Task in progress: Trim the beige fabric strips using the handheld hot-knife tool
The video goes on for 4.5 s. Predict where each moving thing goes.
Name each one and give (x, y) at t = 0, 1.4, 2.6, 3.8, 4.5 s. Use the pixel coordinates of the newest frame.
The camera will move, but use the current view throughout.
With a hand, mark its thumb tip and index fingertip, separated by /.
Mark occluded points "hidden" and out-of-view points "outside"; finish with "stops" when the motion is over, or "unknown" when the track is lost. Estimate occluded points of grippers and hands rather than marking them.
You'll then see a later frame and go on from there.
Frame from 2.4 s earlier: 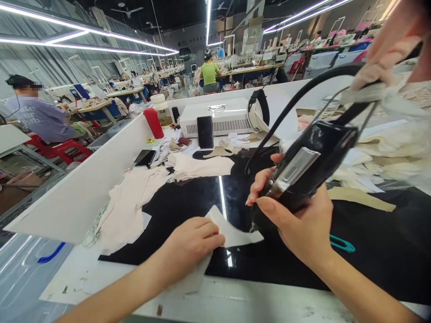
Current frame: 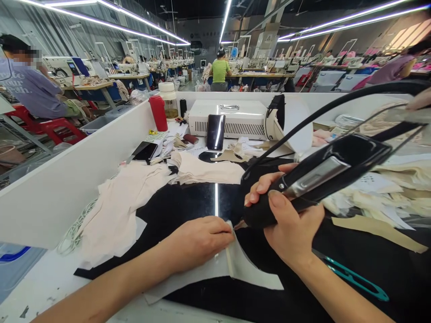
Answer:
black handheld hot-knife tool: (317, 178) (369, 204) (391, 227) hidden hidden
beige fabric piece: (219, 266) (221, 268) (223, 268) (196, 244) (197, 247)
left hand: (227, 241)/(234, 243) (238, 258)/(236, 256) (232, 261)/(232, 261) (237, 275)/(242, 278) (241, 277)/(247, 280)
right hand: (267, 186)/(280, 172) (293, 212)/(302, 189) (295, 227)/(306, 202) (337, 257)/(340, 219) (311, 245)/(320, 214)

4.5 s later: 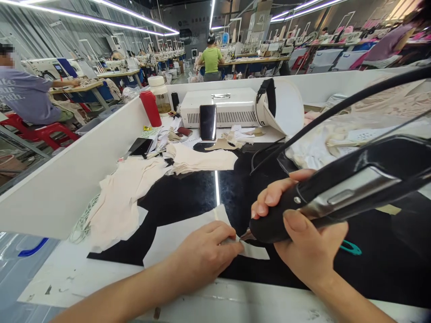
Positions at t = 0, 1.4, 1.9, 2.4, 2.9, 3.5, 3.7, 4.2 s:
black handheld hot-knife tool: (343, 188) (318, 168) stops
beige fabric piece: (195, 228) (214, 246) (205, 241) (200, 176) (198, 161) stops
left hand: (235, 249)/(242, 252) (233, 204)/(229, 201) (228, 194)/(212, 200) (189, 145)/(186, 154) (185, 147)/(182, 150) (135, 172)/(130, 168) (134, 172)/(128, 169) (128, 164)/(127, 163)
right hand: (279, 204)/(291, 181) (240, 206)/(230, 205) (225, 189)/(212, 189) (215, 172)/(212, 174) (221, 155)/(221, 150) (217, 172)/(215, 166) (214, 179)/(211, 174) (206, 194)/(202, 194)

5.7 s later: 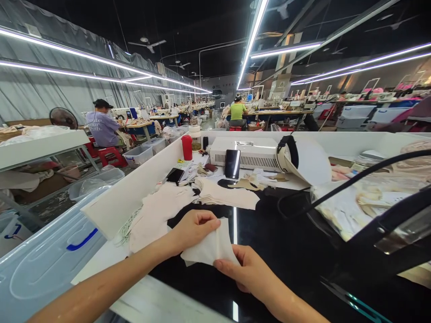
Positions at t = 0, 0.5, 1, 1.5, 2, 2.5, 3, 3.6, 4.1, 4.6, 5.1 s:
black handheld hot-knife tool: (397, 238) (397, 238) (397, 238) (397, 238) (397, 238) (374, 230) (350, 255) (339, 254) (343, 255) (338, 255) (339, 256)
beige fabric piece: (211, 246) (235, 237) (230, 249) (217, 260) (218, 252) (217, 251) stops
left hand: (224, 222)/(214, 232) (233, 247)/(226, 244) (235, 281)/(228, 274) (196, 253)/(181, 268) (238, 284)/(244, 293) (262, 294)/(253, 305) (261, 289)/(262, 299) (263, 285)/(262, 294) (260, 279)/(261, 283) (253, 282)/(261, 295) (251, 282)/(263, 301)
right hand: (206, 259)/(222, 268) (235, 233)/(231, 242) (259, 235)/(239, 222) (265, 257)/(246, 257) (274, 266)/(247, 248) (326, 233)/(350, 199) (303, 260)/(310, 227) (294, 260)/(303, 227) stops

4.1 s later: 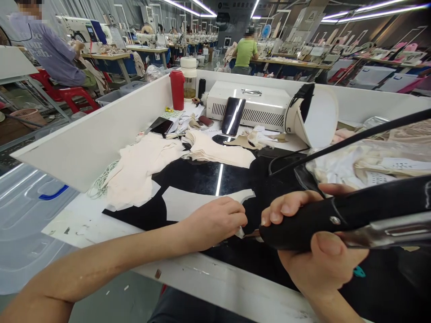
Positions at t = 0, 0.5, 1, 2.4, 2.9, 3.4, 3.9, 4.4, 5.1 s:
black handheld hot-knife tool: (360, 218) (351, 217) (348, 217) (370, 205) (374, 204) (422, 184) (381, 174) (391, 167) (396, 170)
beige fabric piece: (202, 201) (201, 201) (202, 201) (199, 201) (199, 200) (202, 216) (190, 219) (191, 216) (191, 215)
left hand: (240, 225)/(240, 228) (233, 227)/(239, 236) (232, 227)/(239, 239) (230, 227)/(239, 237) (229, 227)/(239, 233) (220, 256)/(230, 265) (245, 224)/(239, 234) (249, 218)/(243, 233) (248, 217)/(241, 230)
right hand: (311, 228)/(323, 189) (311, 228)/(323, 190) (314, 226)/(323, 190) (306, 211)/(313, 184) (294, 211)/(307, 187) (322, 199)/(340, 175) (315, 185)/(323, 168) (320, 182)/(322, 171) (322, 180)/(325, 166)

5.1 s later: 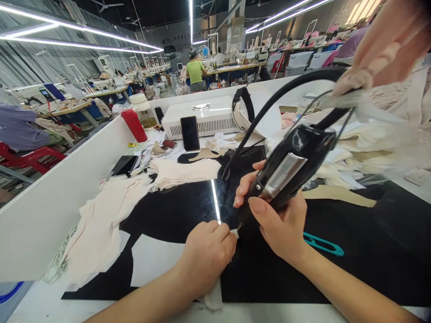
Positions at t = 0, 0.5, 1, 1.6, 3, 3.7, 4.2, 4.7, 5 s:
black handheld hot-knife tool: (290, 169) (290, 168) (298, 175) (305, 183) (303, 182) (272, 173) (288, 172) (285, 169) (287, 183)
left hand: (230, 232)/(228, 250) (231, 231)/(230, 247) (232, 232)/(227, 248) (211, 243)/(218, 250) (228, 249)/(227, 250) (228, 248)/(230, 244) (228, 249)/(228, 251) (226, 249)/(228, 253) (226, 250)/(228, 254)
right hand: (245, 194)/(256, 171) (246, 194)/(256, 175) (254, 199)/(261, 180) (254, 206)/(265, 180) (254, 206)/(266, 180) (231, 195)/(244, 174) (247, 193)/(256, 171) (244, 189)/(256, 172) (246, 206)/(254, 181)

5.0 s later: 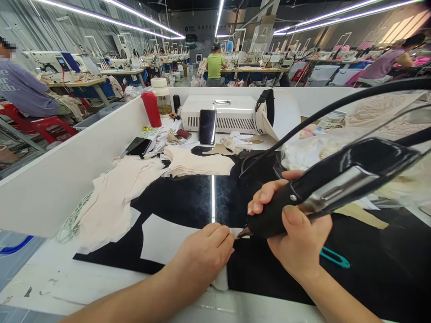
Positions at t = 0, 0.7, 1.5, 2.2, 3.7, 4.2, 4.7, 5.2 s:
black handheld hot-knife tool: (330, 184) (339, 183) (376, 231) (364, 255) (322, 201) (318, 200) (325, 204) (307, 193)
beige fabric piece: (181, 240) (181, 239) (187, 229) (195, 234) stops
left hand: (232, 242)/(232, 247) (227, 239)/(233, 245) (215, 247)/(222, 252) (237, 287)/(236, 254) (243, 282)/(236, 253) (237, 283)/(234, 255) stops
right hand: (281, 200)/(283, 179) (284, 197)/(290, 179) (294, 238)/(308, 209) (298, 256)/(310, 218) (265, 211)/(276, 187) (263, 211)/(273, 187) (268, 213)/(277, 191) (255, 208)/(266, 184)

